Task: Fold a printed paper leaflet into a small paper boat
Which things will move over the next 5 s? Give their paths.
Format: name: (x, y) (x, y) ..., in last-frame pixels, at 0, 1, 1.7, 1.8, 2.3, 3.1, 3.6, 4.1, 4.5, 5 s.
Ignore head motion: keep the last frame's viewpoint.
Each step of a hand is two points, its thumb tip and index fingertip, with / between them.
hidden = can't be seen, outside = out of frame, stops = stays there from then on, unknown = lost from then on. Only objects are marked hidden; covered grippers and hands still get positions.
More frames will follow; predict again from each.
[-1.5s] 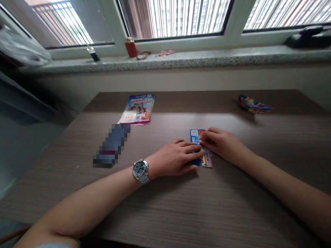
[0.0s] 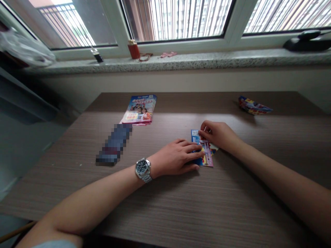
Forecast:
partly folded colorful paper leaflet: (204, 148) (203, 148) (203, 148) (203, 148) (203, 147) (197, 140) stops
left hand: (200, 168)/(207, 155) (200, 174)/(208, 156) (197, 180)/(210, 165) (197, 180)/(210, 167) (197, 182)/(212, 163) (190, 150)/(196, 134) (189, 149)/(194, 136) (189, 149)/(193, 139) (188, 146)/(193, 140) (188, 144)/(190, 141)
right hand: (200, 133)/(203, 134) (207, 150)/(197, 136) (205, 150)/(196, 134) (205, 150)/(196, 134) (208, 148)/(198, 133) (212, 147)/(201, 142) (208, 152)/(201, 140) (209, 149)/(201, 141) (209, 150)/(201, 141) (212, 146)/(205, 142)

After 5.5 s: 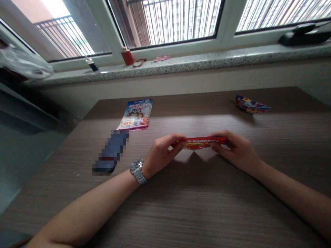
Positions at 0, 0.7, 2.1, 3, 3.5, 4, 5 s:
partly folded colorful paper leaflet: (197, 143) (197, 147) (195, 150) (195, 154) (196, 156) stops
left hand: (184, 145)/(186, 140) (184, 145)/(187, 141) (185, 150)/(192, 144) (190, 150)/(193, 147) (193, 150)/(193, 151) stops
right hand: (213, 144)/(210, 139) (211, 143)/(208, 139) (204, 148)/(201, 143) (202, 149)/(200, 150) (202, 152)/(199, 152) stops

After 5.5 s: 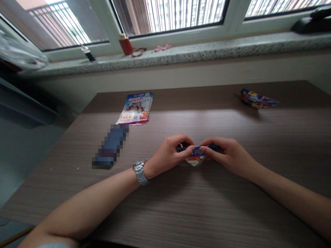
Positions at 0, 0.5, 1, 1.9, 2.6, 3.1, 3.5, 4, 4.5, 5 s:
partly folded colorful paper leaflet: (196, 154) (196, 155) (195, 155) (193, 152) (193, 151) (196, 149) (197, 151) (199, 148) (201, 146) (202, 145)
left hand: (196, 148)/(194, 150) (197, 149)/(195, 151) (195, 148)/(193, 151) (193, 146)/(191, 148) (192, 145)/(190, 147) (193, 144)/(191, 145) (196, 147)/(194, 147) (191, 142)/(191, 143) (191, 140)/(192, 143) (188, 140)/(189, 141)
right hand: (201, 150)/(199, 152) (200, 150)/(199, 154) (203, 149)/(199, 152) (205, 147)/(202, 149) (205, 146)/(199, 146) (207, 144)/(206, 146) (203, 148)/(202, 149) (207, 144)/(207, 146) (209, 142)/(208, 144) (208, 140)/(207, 141)

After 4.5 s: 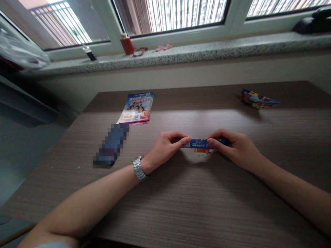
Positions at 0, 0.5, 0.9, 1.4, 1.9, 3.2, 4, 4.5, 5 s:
partly folded colorful paper leaflet: (201, 146) (203, 145) (207, 148) (209, 151) (210, 151) (211, 151) (212, 153) (203, 154) (202, 154)
left hand: (192, 140)/(192, 142) (188, 140)/(189, 141) (197, 163)/(205, 150) (204, 173)/(210, 157) (207, 178)/(212, 159) (207, 179)/(211, 159) (205, 179)/(212, 162) (185, 144)/(197, 135) (188, 148)/(198, 139)
right hand: (209, 142)/(208, 143) (208, 140)/(207, 140) (209, 141)/(205, 140) (207, 142)/(204, 142) (206, 143)/(206, 145) (206, 130)/(209, 132) (206, 141)/(208, 139) (199, 142)/(203, 143) (197, 146)/(200, 146)

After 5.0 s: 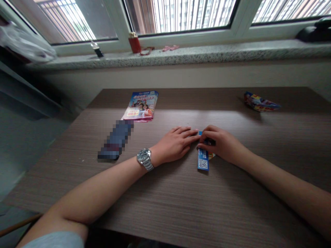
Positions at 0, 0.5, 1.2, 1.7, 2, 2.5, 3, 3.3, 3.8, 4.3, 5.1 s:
partly folded colorful paper leaflet: (204, 152) (204, 151) (205, 151) (204, 150) (203, 149) (201, 146) (201, 143) (201, 144) (197, 151) (197, 157) (203, 142)
left hand: (191, 146)/(201, 137) (191, 146)/(202, 137) (191, 147)/(201, 137) (191, 147)/(202, 137) (192, 146)/(200, 137) (194, 148)/(197, 148) (195, 145)/(197, 143) (195, 142)/(198, 140) (201, 145)/(199, 147) (202, 149)/(199, 151) (193, 138)/(192, 140)
right hand: (199, 145)/(202, 145) (200, 157)/(203, 157) (199, 160)/(202, 160) (205, 172)/(202, 163) (209, 168)/(203, 165) (215, 158)/(206, 154) (217, 149)/(210, 148) (219, 145)/(212, 144) (213, 147)/(209, 147) (210, 148)/(209, 152) (221, 134)/(219, 138)

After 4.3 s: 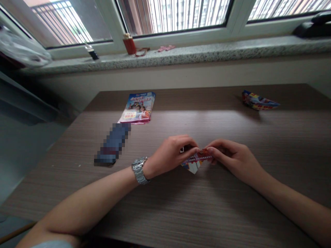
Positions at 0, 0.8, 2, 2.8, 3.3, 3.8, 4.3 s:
partly folded colorful paper leaflet: (195, 160) (200, 144) (208, 134) (199, 143) (199, 144) stops
left hand: (200, 152)/(197, 153) (190, 140)/(190, 142) (200, 154)/(207, 143) (202, 147)/(200, 132) (199, 145)/(199, 132) (198, 144)/(195, 136) (194, 147)/(193, 136)
right hand: (208, 151)/(207, 154) (219, 136)/(217, 139) (210, 146)/(206, 140) (202, 149)/(199, 137) (202, 149)/(200, 136) (208, 152)/(204, 143) (205, 159)/(198, 148)

